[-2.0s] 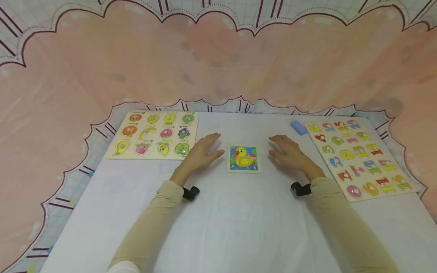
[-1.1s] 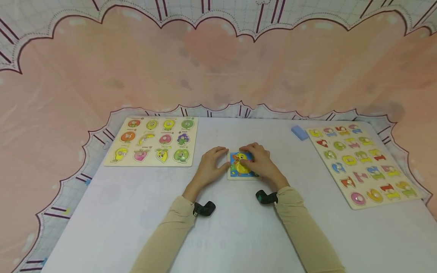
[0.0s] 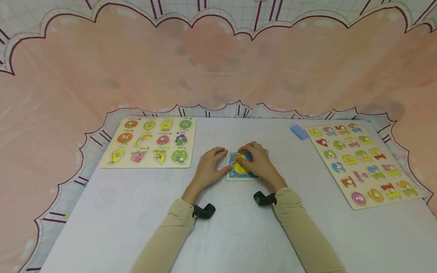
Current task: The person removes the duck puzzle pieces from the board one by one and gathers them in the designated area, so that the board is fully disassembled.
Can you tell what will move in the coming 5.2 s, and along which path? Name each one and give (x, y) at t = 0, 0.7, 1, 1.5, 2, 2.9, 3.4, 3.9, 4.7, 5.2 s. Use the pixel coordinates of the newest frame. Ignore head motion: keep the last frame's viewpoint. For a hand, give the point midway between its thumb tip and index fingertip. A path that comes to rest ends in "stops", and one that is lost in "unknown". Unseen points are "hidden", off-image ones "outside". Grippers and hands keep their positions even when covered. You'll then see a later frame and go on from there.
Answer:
blue puzzle piece with duck beak: (234, 157) (249, 153) (255, 150) (264, 153) stops
right hand: (233, 156) (246, 152) (252, 151) (261, 152) (265, 154) (261, 152) (239, 157) (233, 160) (237, 153) (239, 152)

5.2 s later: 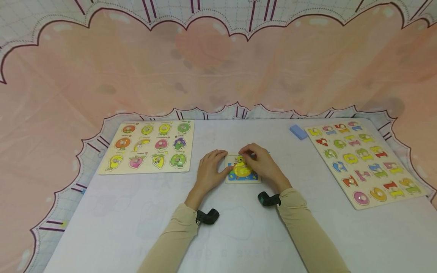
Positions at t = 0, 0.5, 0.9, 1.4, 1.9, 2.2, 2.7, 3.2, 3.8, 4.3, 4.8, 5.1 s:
yellow puzzle piece with duck head: (242, 159) (250, 155) (257, 154) (266, 154) (273, 154) (275, 155) (275, 155) (276, 156) (276, 156) (278, 156) stops
right hand: (238, 154) (248, 151) (255, 148) (262, 148) (269, 149) (272, 150) (273, 151) (274, 151) (271, 149) (257, 152) (244, 161) (242, 164)

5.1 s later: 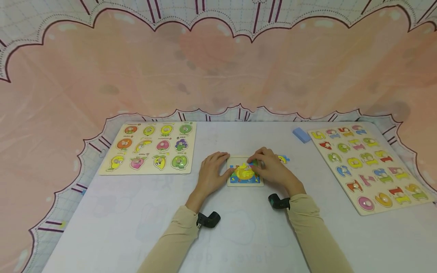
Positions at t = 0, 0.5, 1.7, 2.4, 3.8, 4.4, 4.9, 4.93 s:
blue corner puzzle piece: (253, 162) (253, 162) (252, 159) (262, 155) (291, 154) (295, 157) stops
right hand: (244, 166) (246, 163) (248, 159) (258, 156) (286, 151) (291, 153) stops

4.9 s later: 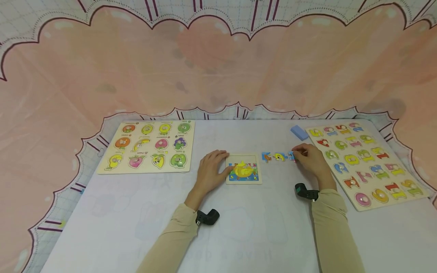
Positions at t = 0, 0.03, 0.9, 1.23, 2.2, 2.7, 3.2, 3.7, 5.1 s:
blue and yellow puzzle piece with duck chest: (234, 168) (234, 168) (234, 168) (234, 168) (234, 168) (234, 167) (234, 167) (244, 162) (267, 165)
right hand: (289, 151) (289, 151) (266, 152) (245, 160) (234, 167) (233, 165) (233, 164) (243, 159) (265, 163)

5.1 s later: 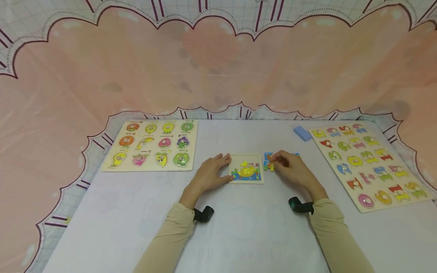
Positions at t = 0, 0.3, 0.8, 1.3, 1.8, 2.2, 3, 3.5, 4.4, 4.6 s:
yellow puzzle piece with duck body: (247, 168) (247, 168) (247, 168) (247, 168) (247, 168) (247, 168) (246, 168) (246, 166) (252, 164) (257, 163)
right hand: (268, 163) (268, 163) (270, 164) (268, 162) (263, 163) (256, 163) (245, 166) (244, 164) (251, 161) (255, 160)

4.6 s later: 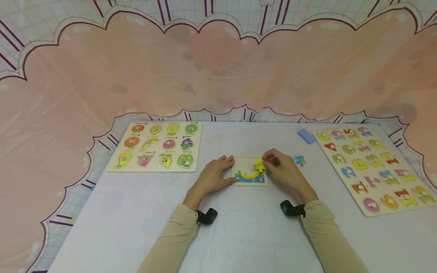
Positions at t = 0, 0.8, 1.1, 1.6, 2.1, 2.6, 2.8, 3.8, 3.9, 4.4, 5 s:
yellow puzzle piece with duck body: (260, 165) (279, 167) (284, 168) (287, 171) (288, 171) (288, 171) hidden hidden hidden hidden hidden
right hand: (258, 162) (277, 163) (282, 164) (285, 166) (286, 167) (283, 166) (276, 166) (254, 171) (255, 170) (255, 169) (255, 167)

